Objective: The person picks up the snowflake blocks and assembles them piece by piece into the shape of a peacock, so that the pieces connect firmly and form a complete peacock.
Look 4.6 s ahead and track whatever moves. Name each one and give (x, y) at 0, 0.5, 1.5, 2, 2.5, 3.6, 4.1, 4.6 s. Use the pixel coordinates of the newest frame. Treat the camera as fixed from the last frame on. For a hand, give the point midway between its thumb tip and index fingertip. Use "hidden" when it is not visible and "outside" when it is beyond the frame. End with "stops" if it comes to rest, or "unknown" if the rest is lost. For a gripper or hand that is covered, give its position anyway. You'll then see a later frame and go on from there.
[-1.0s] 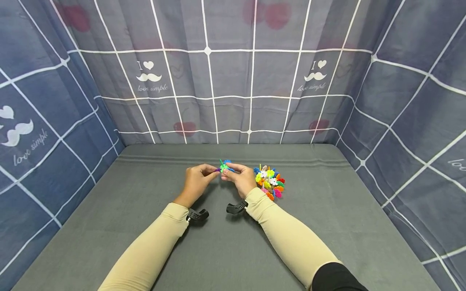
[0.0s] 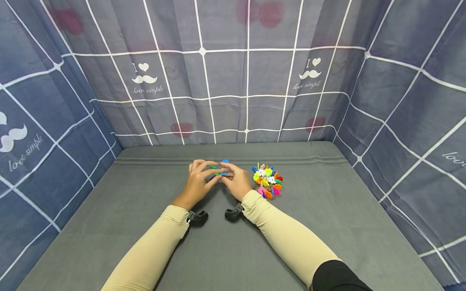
light blue snowflake block: (225, 162) (225, 162) (219, 169) (217, 171) (218, 172) (217, 168) stops
left hand: (219, 176) (206, 168) (205, 164) (207, 167) (210, 168) (207, 167) stops
right hand: (217, 171) (219, 169) (216, 164) (214, 167) (215, 167) (261, 166) (265, 170) (265, 169)

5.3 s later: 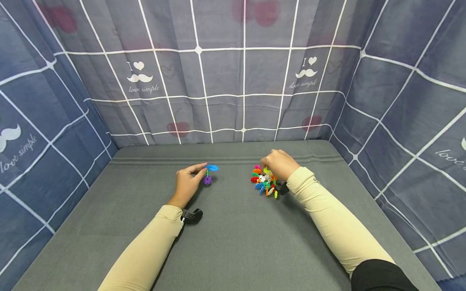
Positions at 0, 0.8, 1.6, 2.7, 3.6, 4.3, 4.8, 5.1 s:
large multicolored snowflake block assembly: (265, 181) (260, 183) (257, 179) (247, 179) stops
small green and blue snowflake block cluster: (208, 171) (209, 172) (215, 174) (231, 177) (231, 178) (230, 179) (234, 185) (234, 190)
purple snowflake block: (208, 180) (208, 181) (214, 183) (230, 186) (229, 187) (229, 187) (232, 194) (238, 198)
light blue snowflake block: (213, 168) (214, 168) (220, 172) (237, 176) (237, 176) (235, 176) (239, 181) (240, 185)
left hand: (204, 167) (204, 168) (211, 171) (226, 177) (227, 177) (227, 176) (230, 183) (222, 173)
right hand: (267, 169) (261, 177) (255, 176) (248, 175) (247, 174) (244, 174) (246, 176) (247, 177)

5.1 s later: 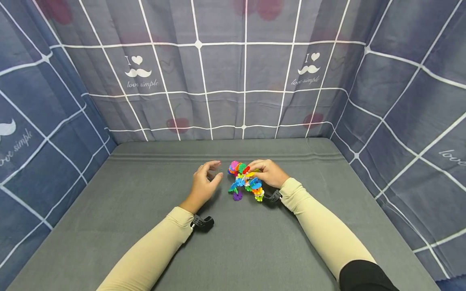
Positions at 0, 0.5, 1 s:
large multicolored snowflake block assembly: (246, 179) (240, 180) (235, 173)

